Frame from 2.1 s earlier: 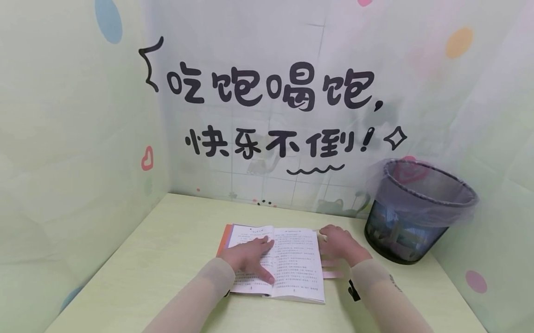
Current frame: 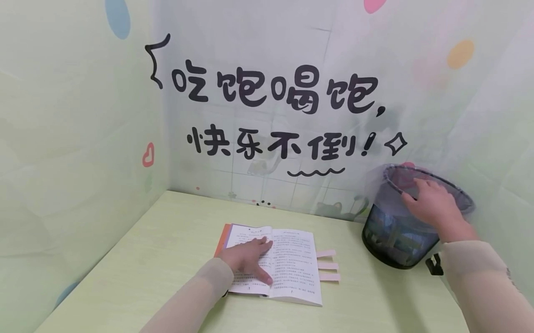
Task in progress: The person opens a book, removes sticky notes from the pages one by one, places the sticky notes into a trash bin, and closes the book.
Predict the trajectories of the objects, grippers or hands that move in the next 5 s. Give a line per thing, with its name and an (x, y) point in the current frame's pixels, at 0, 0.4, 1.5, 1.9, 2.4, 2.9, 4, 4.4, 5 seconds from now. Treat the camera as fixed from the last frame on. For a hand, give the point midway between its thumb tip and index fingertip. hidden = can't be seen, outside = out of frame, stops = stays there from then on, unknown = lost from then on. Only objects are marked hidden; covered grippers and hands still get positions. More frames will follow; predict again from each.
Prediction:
right hand: (400, 186) (384, 189) (306, 263) (305, 264) (306, 249) (297, 237) (268, 253) (258, 260) (251, 266)

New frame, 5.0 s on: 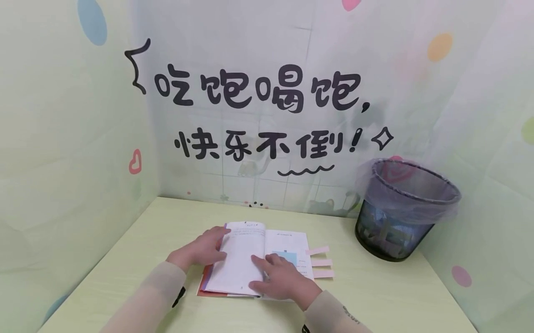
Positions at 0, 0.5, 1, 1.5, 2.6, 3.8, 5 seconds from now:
blue square sticky note: (285, 258) (285, 258) (285, 258) (282, 262) (281, 262) (282, 262) (355, 185)
left hand: (224, 242) (258, 257) stops
right hand: (244, 268) (243, 268) (249, 268) (283, 254) (281, 259) (289, 266) (361, 197)

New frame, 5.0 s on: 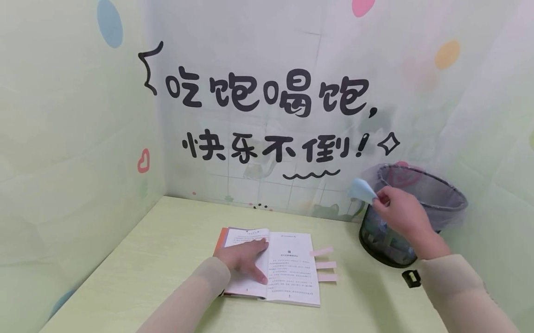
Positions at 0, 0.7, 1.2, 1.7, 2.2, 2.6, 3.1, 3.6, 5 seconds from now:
open book with orange cover: (269, 265) (267, 266) (262, 271) (261, 276) (263, 275) (264, 275) hidden hidden hidden
blue square sticky note: (362, 191) (416, 175) hidden hidden hidden hidden hidden hidden hidden
pink sticky tab: (323, 251) (323, 251) (323, 251) (323, 251) (323, 251) (323, 251) (317, 258) (317, 254) (340, 220)
left hand: (261, 261) (260, 261) (255, 266) (254, 270) unknown
right hand: (367, 202) (421, 188) (430, 197) (395, 192) (338, 220) (316, 244) (315, 257) (317, 256) (341, 227)

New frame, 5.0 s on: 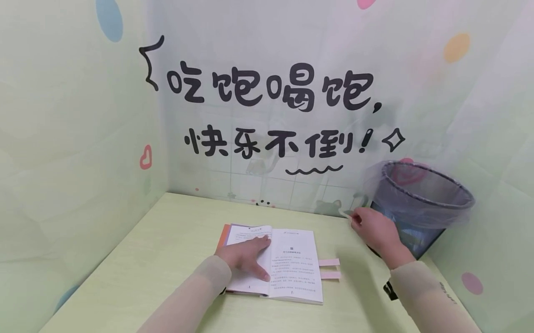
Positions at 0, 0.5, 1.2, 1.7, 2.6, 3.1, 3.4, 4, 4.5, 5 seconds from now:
pink sticky tab: (345, 214) (378, 181) (408, 189) hidden hidden hidden hidden hidden hidden hidden
right hand: (344, 220) (378, 188) (416, 180) (381, 188) (311, 244) (304, 255) (304, 255) (306, 249) (298, 245) (293, 239)

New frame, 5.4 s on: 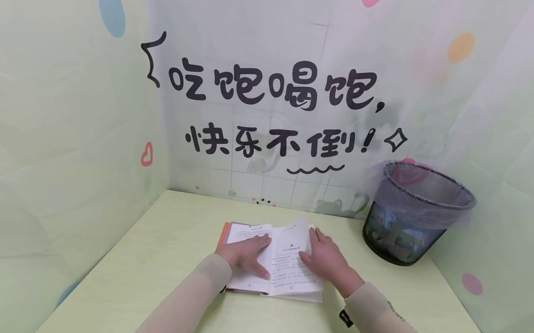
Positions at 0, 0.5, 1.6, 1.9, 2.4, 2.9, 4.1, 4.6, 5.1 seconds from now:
left hand: (264, 256) (263, 256) (229, 251) (225, 250) (225, 237) (258, 251) (264, 254) (264, 256) unknown
right hand: (299, 239) (287, 228) (262, 253) (257, 257) (255, 259) unknown

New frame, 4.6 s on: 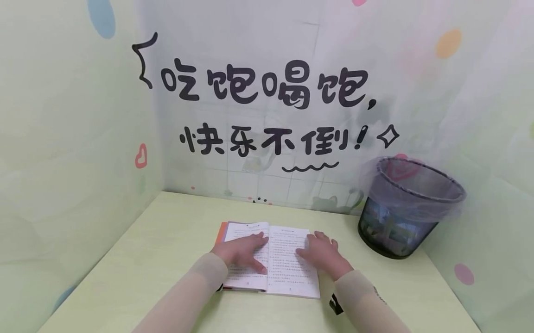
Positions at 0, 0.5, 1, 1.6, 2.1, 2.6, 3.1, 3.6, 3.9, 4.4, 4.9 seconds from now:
right hand: (294, 245) (298, 250) (295, 246) (289, 238) (293, 232) (295, 234) (281, 246) (262, 250) (256, 256) (250, 262) (250, 263)

